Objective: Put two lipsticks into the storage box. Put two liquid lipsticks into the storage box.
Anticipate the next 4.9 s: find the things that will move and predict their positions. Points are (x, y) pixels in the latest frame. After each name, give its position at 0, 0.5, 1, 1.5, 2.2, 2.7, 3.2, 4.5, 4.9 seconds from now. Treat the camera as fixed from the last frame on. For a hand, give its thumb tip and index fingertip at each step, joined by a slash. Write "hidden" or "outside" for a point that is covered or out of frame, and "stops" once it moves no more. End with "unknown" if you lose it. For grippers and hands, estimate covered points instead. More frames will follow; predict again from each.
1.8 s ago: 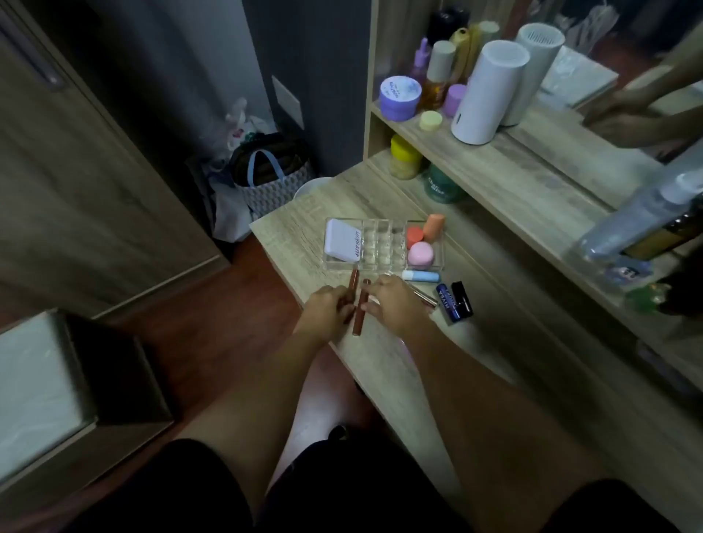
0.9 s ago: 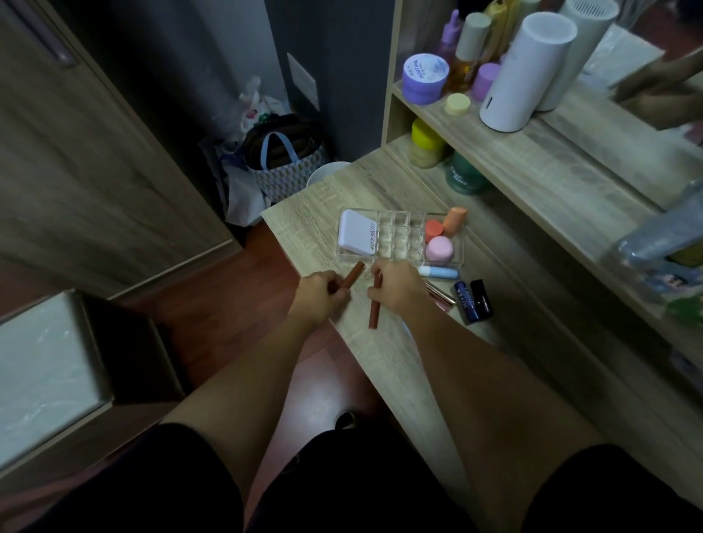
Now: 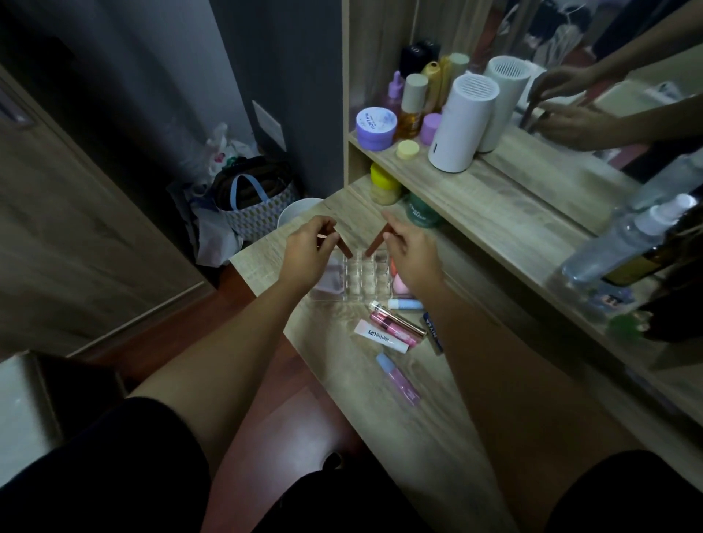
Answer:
slim brown lipstick: (341, 243) (353, 239) stops
pink liquid lipstick with blue cap: (398, 378) (398, 378) (398, 378) (398, 378) (398, 378) (398, 378) (385, 368) (349, 250) (352, 253)
gold liquid lipstick with silver top: (398, 319) (398, 319) (398, 319) (398, 319) (398, 319) (398, 319) (395, 309) (405, 234) (394, 233)
left hand: (333, 231)/(331, 221) (352, 239)/(351, 228) (356, 239)/(354, 231) (354, 244)/(353, 232) (365, 285)/(355, 273) (387, 353)/(373, 351) (390, 350)/(363, 344) (348, 246)/(344, 238) (354, 252)/(351, 243)
right hand: (390, 233)/(387, 208) (378, 234)/(375, 220) (375, 242)/(373, 231) (379, 242)/(378, 226) (418, 281)/(420, 262) (427, 326)/(421, 315) (415, 314)/(408, 305) (398, 246)/(403, 242) (390, 246)/(393, 241)

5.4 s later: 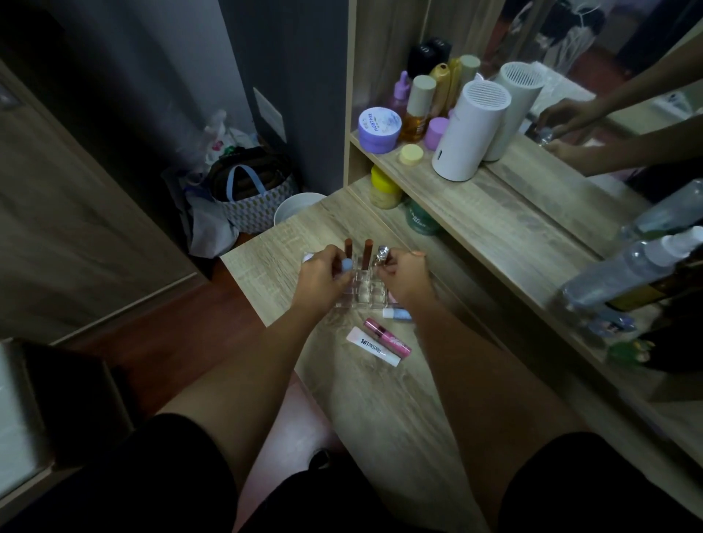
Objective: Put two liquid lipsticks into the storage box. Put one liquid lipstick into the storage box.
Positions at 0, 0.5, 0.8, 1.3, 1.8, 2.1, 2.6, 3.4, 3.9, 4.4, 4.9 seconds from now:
white and pale pink tube: (373, 346) (373, 346) (373, 346) (373, 346) (373, 346) (373, 346) (373, 346) (376, 349) (355, 357) (368, 276) (368, 267)
bright pink liquid lipstick: (388, 337) (388, 337) (388, 337) (388, 337) (388, 337) (388, 337) (388, 337) (384, 329) (392, 341) (411, 276) (393, 263)
left hand: (349, 271)/(343, 265) (353, 266)/(344, 261) (353, 266)/(345, 260) (351, 265)/(343, 260) (351, 263)/(344, 259) (352, 265)/(344, 261) (351, 297)/(347, 294) (372, 328)/(356, 322) (359, 337)/(352, 328) (358, 257)/(360, 254) (362, 253)/(362, 248)
right hand: (377, 267)/(384, 266) (380, 253)/(383, 243) (383, 253)/(385, 244) (383, 256)/(382, 244) (384, 254)/(383, 239) (384, 257)/(383, 243) (401, 283)/(403, 276) (390, 334)/(391, 336) (393, 345)/(389, 323) (411, 282)/(412, 264) (392, 271)/(393, 254)

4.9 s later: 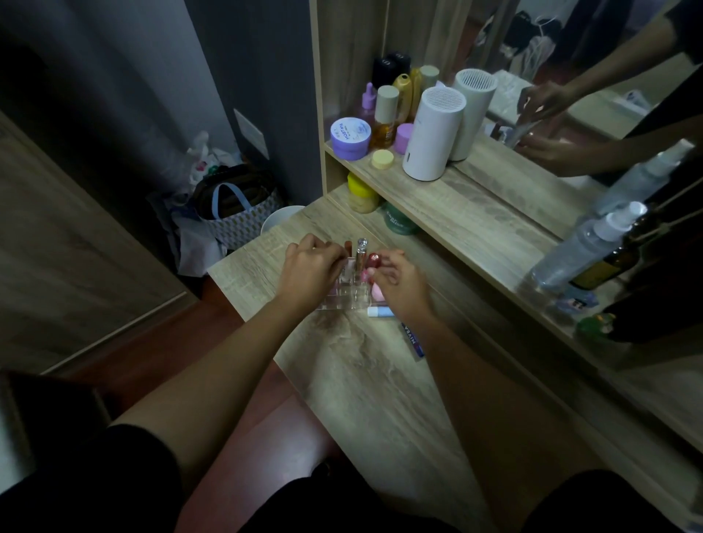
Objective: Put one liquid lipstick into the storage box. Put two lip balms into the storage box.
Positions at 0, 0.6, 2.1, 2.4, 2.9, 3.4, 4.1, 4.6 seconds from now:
light blue lip balm: (382, 312) (382, 312) (385, 316) (365, 332) (348, 326) (322, 284) (330, 290) (330, 292)
dark blue lip balm: (413, 341) hidden (409, 332) (400, 330) (392, 329) (355, 287) (346, 288) (347, 291)
left hand: (341, 257)/(341, 253) (346, 266)/(336, 263) (385, 325)/(383, 308) (366, 338)/(357, 328) (350, 334)/(342, 330) (327, 288)/(324, 281) (333, 295)/(328, 288) (356, 338)/(352, 331)
right hand: (372, 273)/(371, 257) (364, 276)/(362, 262) (411, 340)/(414, 332) (407, 336)/(406, 324) (390, 336)/(396, 321) (352, 297)/(358, 282) (345, 300)/(349, 286) (411, 322)/(424, 309)

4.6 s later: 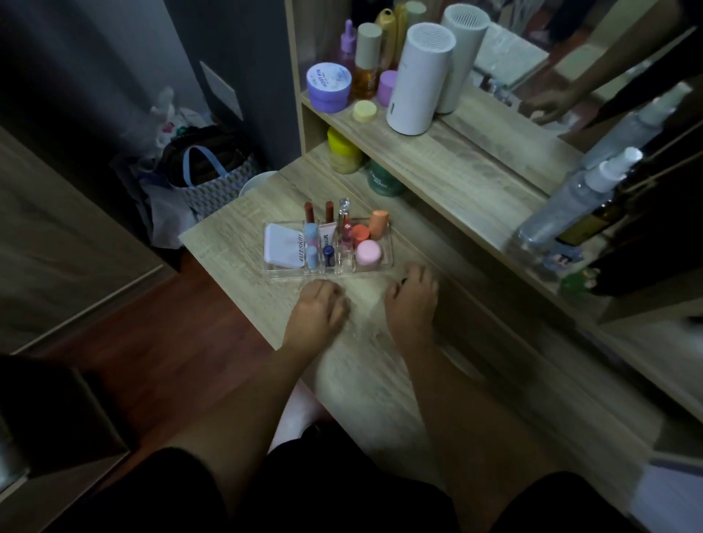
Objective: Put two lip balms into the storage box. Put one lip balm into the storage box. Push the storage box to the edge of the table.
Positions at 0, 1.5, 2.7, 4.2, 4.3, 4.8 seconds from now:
slim brown lipstick: (309, 213) (309, 213) (309, 213) (339, 223) (360, 236) (466, 298)
slim brown lipstick: (330, 212) (330, 212) (330, 212) (359, 226) (381, 240) (487, 310)
pink liquid lipstick with blue cap: (311, 234) (311, 234) (311, 234) (335, 246) (354, 257) (451, 315)
gold liquid lipstick with silver top: (344, 212) (344, 212) (344, 212) (375, 229) (397, 242) (499, 317)
white and pale pink tube: (327, 234) (327, 234) (327, 234) (354, 249) (372, 261) (467, 327)
bright pink liquid lipstick: (347, 234) (347, 234) (347, 234) (372, 251) (392, 265) (482, 335)
light blue lip balm: (312, 257) (312, 257) (312, 257) (331, 270) (347, 279) (430, 332)
dark blue lip balm: (328, 255) (328, 255) (328, 255) (350, 271) (365, 282) (449, 343)
black lip balm case: (404, 284) (346, 252) (344, 252) (368, 273) (384, 288) (466, 354)
clear plastic storage box: (328, 247) (328, 247) (328, 247) (351, 262) (369, 274) (458, 337)
left hand: (340, 302)/(336, 296) (344, 318)/(335, 289) (344, 316)/(336, 287) (302, 281)/(294, 246) (313, 288)/(309, 252) (401, 328)/(403, 292)
right hand: (397, 285)/(409, 272) (350, 265)/(350, 247) (350, 264)/(350, 248) (378, 297)/(416, 256) (390, 310)/(434, 270) (462, 376)/(505, 360)

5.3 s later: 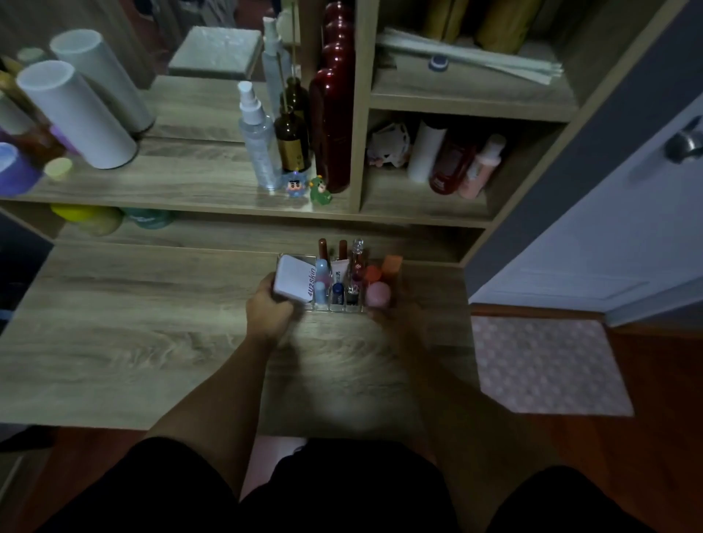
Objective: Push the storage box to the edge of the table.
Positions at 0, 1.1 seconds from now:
left hand: (297, 304)/(285, 273) (302, 333)/(283, 301)
right hand: (368, 309)/(389, 281) (363, 335)/(411, 305)

